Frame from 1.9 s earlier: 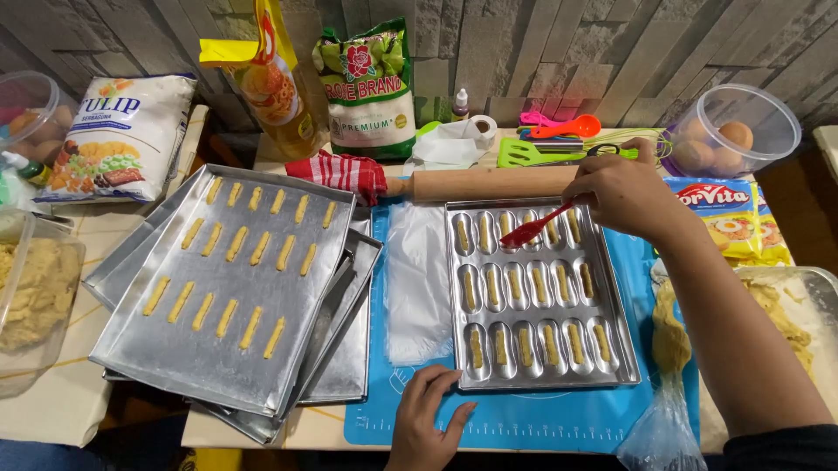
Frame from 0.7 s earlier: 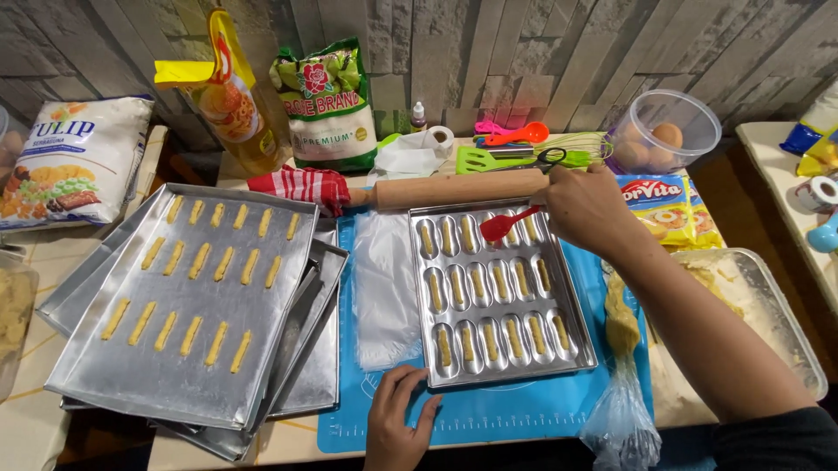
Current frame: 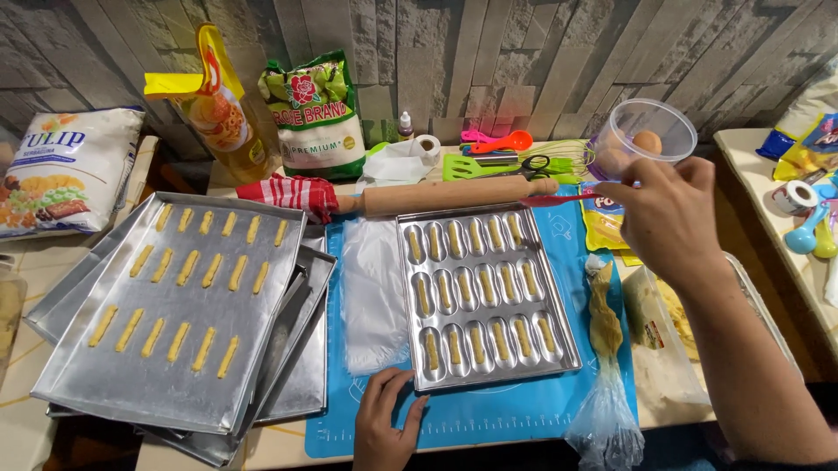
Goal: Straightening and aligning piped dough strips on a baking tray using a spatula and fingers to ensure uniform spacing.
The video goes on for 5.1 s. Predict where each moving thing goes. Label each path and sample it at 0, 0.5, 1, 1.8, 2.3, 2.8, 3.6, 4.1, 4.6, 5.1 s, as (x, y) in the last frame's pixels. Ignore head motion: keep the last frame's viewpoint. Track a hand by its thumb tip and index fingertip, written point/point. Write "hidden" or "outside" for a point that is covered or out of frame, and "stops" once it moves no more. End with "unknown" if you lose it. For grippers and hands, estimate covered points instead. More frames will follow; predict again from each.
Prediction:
red silicone spatula: (566, 199) (580, 286) (559, 310) (542, 308) (541, 305) (555, 285) (557, 267) (570, 257) (556, 237) (578, 218)
metal tray with oval molds: (483, 296) (483, 296) (480, 302) (467, 307) (450, 301) (449, 304) (470, 286) (483, 277) (481, 258) (490, 250)
flat baking tray with dough strips: (178, 306) (178, 306) (178, 306) (178, 306) (178, 306) (178, 306) (178, 306) (178, 306) (178, 314) (210, 307)
left hand: (423, 397)/(412, 371) (420, 395)/(405, 363) (413, 395)/(398, 355) (393, 386)/(379, 355) (375, 367)/(366, 342) (369, 372)/(363, 348) (231, 420)/(225, 396) (152, 422)/(55, 443) (138, 423)/(62, 431) (208, 431)/(153, 397)
right hand: (621, 209)/(593, 186) (603, 334)/(589, 333) (577, 361)/(562, 369) (562, 357)/(555, 365) (554, 357)/(552, 341) (550, 320)/(543, 318) (555, 309)/(552, 291) (567, 300)/(567, 280) (557, 273)/(558, 261) (574, 255)/(566, 246)

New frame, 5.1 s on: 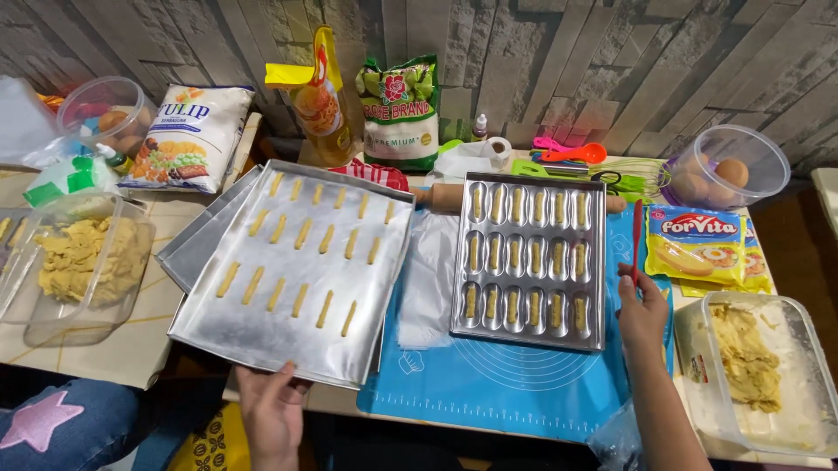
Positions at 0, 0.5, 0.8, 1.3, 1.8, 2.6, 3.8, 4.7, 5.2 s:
red silicone spatula: (638, 241) (623, 275) (565, 301) (549, 288) (539, 287) (532, 305) (575, 265) (537, 242) (483, 293)
flat baking tray with dough strips: (299, 270) (419, 274) (449, 279) (458, 286) (459, 290) (453, 285) (450, 281) (441, 277) (454, 282)
left hand: (290, 368)/(251, 333) (408, 382)/(393, 358) (426, 386)/(416, 391) (430, 388)/(423, 383) (429, 390)/(424, 379) (433, 386)/(428, 365) (435, 378)/(420, 344) (447, 367)/(439, 346) (439, 379)/(437, 364)
right hand: (627, 275)/(620, 265) (629, 322)/(629, 290) (606, 342)/(592, 311) (604, 331)/(576, 300) (597, 329)/(569, 296) (582, 343)/(560, 314) (620, 311)/(608, 281) (589, 284)/(571, 253) (547, 318)/(518, 296)

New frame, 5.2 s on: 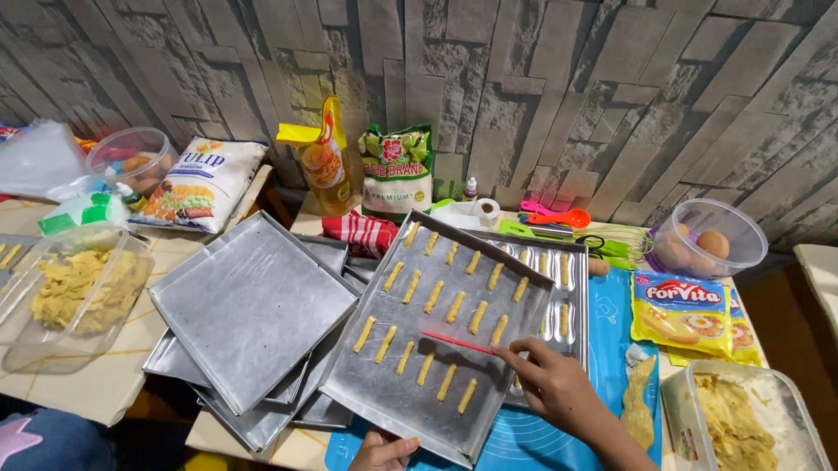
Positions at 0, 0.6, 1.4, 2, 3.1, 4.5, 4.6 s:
red silicone spatula: (461, 343) (444, 352) (419, 384) (385, 386) (409, 323) (410, 322) (421, 310)
left hand: (414, 437)/(415, 420) (418, 436)/(417, 415) (415, 436)/(412, 400) (417, 439)/(414, 394) (420, 440)/(417, 402) stops
right hand: (524, 373)/(494, 347) (503, 382)/(478, 352) (488, 417)/(453, 386) (458, 434)/(418, 397) (460, 367)/(444, 332) (469, 366)/(444, 329) (462, 361)/(457, 319)

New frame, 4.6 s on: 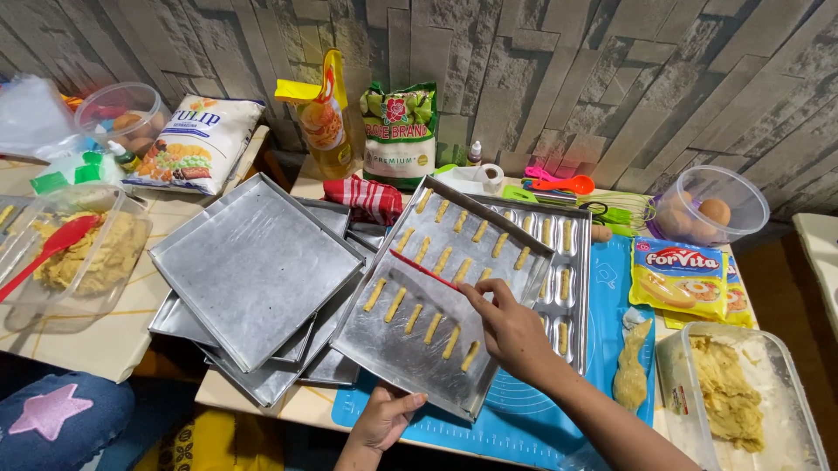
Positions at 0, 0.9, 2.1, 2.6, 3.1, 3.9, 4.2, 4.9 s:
red silicone spatula: (427, 272) (502, 239) (542, 299) (498, 293) (576, 284) (562, 278) (582, 272) (555, 296)
flat baking tray with dough strips: (441, 296) (440, 295) (450, 260) (452, 260) (443, 263) (469, 282) (465, 285) (470, 291)
left hand: (423, 397)/(420, 365) (419, 398)/(415, 382) (451, 368)/(439, 372) (453, 369)/(450, 366) (452, 369)/(450, 364) (384, 354)/(391, 329) (396, 372)/(393, 335) (398, 385)/(394, 341)
right hand: (467, 322)/(462, 281) (552, 285)/(538, 253) (569, 347)/(566, 323) (533, 355)/(525, 321) (544, 326)/(550, 307) (544, 323)/(550, 302) (568, 323)/(582, 300) (545, 353)/(561, 323)

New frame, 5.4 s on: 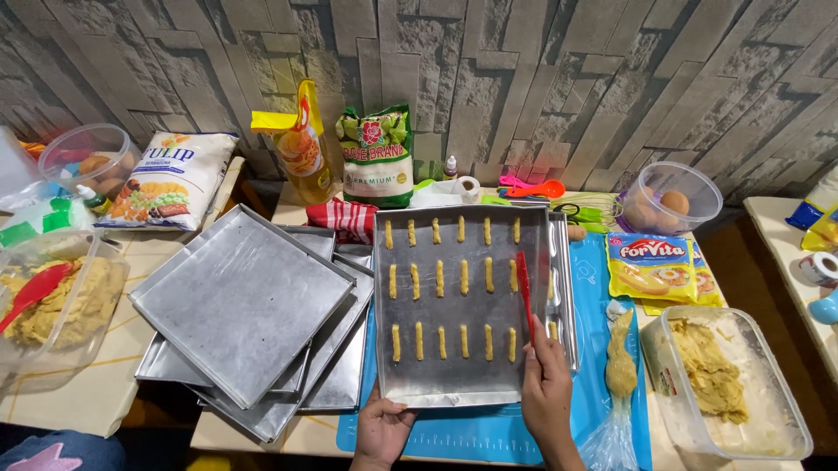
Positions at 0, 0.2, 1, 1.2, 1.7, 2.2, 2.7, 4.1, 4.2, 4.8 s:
red silicone spatula: (526, 293) (527, 290) (519, 291) (532, 287) (547, 278) (539, 317) (479, 396) (459, 378) (457, 371) (435, 332)
right hand: (530, 350)/(539, 314) (531, 347)/(540, 313) (521, 345)/(532, 311) (534, 344)/(543, 311) (545, 335)/(557, 303) (567, 383)/(565, 344) (525, 441)/(504, 405) (513, 416)/(485, 385) (517, 404)/(485, 378) (511, 338)/(470, 327)

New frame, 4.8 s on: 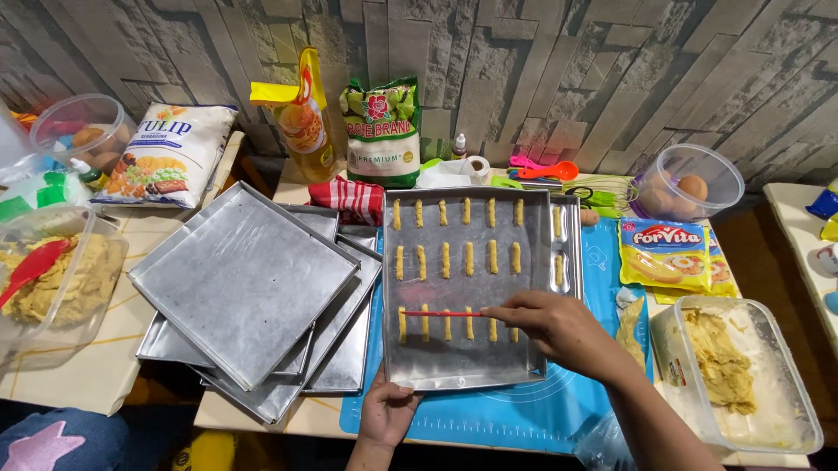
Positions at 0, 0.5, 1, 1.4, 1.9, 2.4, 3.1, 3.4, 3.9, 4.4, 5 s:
red silicone spatula: (445, 314) (463, 301) (548, 303) (565, 339) (551, 352) (550, 349) (565, 316) (556, 317) (522, 307) (551, 360) (635, 316)
right hand: (523, 322)/(481, 311) (540, 309)/(500, 297) (627, 322)/(589, 305) (638, 359)/(606, 343) (629, 370)/(591, 357) (633, 374)/(591, 354) (638, 344)/(603, 326) (623, 343)/(593, 327) (605, 335)/(561, 312) (627, 371)/(594, 361) (657, 383)/(652, 354)

